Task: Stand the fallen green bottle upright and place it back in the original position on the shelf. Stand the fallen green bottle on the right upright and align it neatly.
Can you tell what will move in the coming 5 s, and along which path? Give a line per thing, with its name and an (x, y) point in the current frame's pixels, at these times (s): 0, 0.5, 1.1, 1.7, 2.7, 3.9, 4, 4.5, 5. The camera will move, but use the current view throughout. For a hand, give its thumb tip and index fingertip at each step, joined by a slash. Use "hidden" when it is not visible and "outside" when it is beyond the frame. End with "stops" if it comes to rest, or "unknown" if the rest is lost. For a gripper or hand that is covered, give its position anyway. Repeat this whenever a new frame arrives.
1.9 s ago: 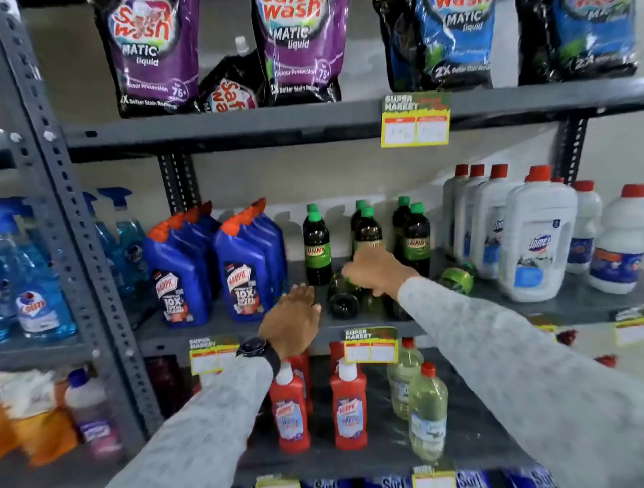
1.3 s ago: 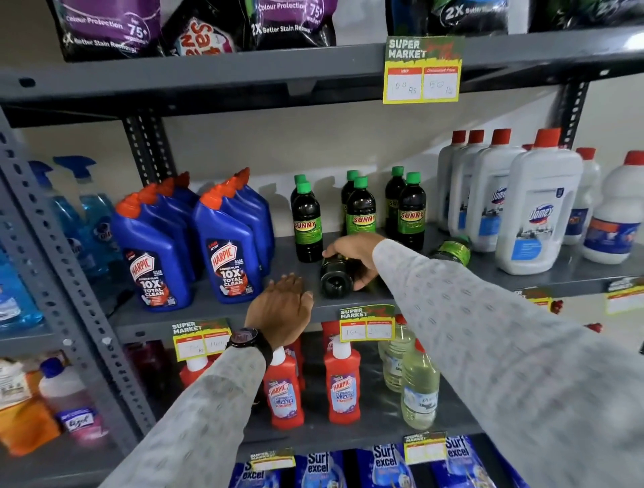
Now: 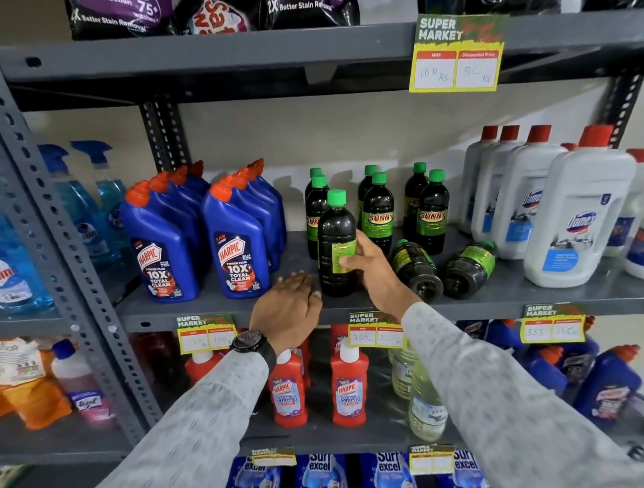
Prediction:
dark Sunny bottle with green cap: (416, 270) (416, 270) (416, 270) (416, 270) (416, 270) (394, 241) stops
right hand: (337, 264)/(334, 236) (322, 260)/(344, 233) (325, 270)/(355, 234) (326, 268)/(352, 233) (389, 259)/(405, 245) (386, 259)/(411, 222) (384, 261)/(404, 226) (386, 254)/(404, 222) (372, 262)/(408, 229)

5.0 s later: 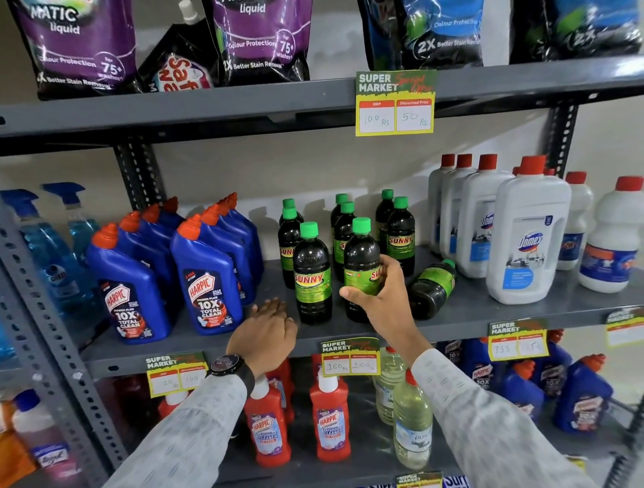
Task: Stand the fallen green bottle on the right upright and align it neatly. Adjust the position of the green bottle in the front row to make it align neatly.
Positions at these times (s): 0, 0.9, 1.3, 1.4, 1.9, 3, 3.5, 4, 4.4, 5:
dark Sunny bottle with green cap: (431, 290) (431, 290) (431, 290) (431, 291) (431, 296) (417, 263) stops
left hand: (288, 318)/(283, 303) (288, 318)/(283, 303) (288, 318)/(282, 304) (289, 318)/(284, 301) (287, 317)/(282, 302) (287, 317)/(282, 302) (288, 318)/(283, 303) (288, 317)/(283, 301) (287, 312)/(283, 293) (318, 312)/(299, 278)
right hand: (341, 291)/(374, 257) (341, 293)/(380, 261) (359, 270)/(389, 249) (386, 250)/(407, 235) (408, 279)/(425, 285) (395, 278)/(427, 249) (404, 289)/(421, 266) (403, 287)/(431, 261) (408, 281)/(440, 264) (353, 304)/(374, 274)

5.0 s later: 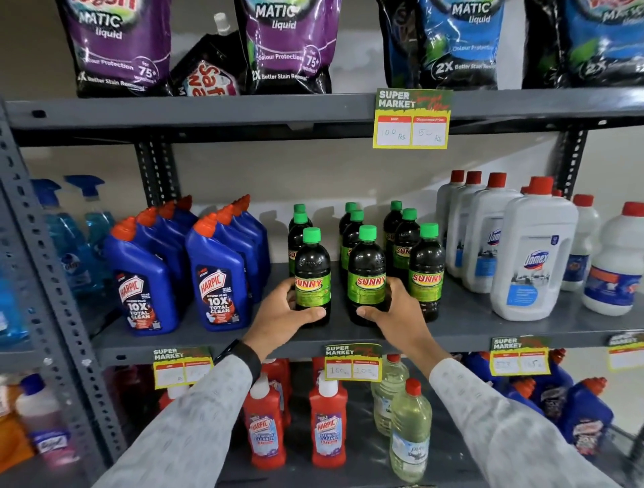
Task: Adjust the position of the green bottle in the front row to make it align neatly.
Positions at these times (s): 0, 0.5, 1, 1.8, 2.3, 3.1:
dark Sunny bottle with green cap: (312, 278) (299, 278) stops
left hand: (324, 315)/(307, 281) (311, 316)/(296, 281) (312, 314)/(295, 280) (381, 314)/(345, 274) stops
right hand: (359, 310)/(380, 282) (355, 315)/(369, 286) (356, 314)/(370, 281) (415, 307)/(439, 277) (427, 308)/(445, 282) (431, 309)/(449, 274)

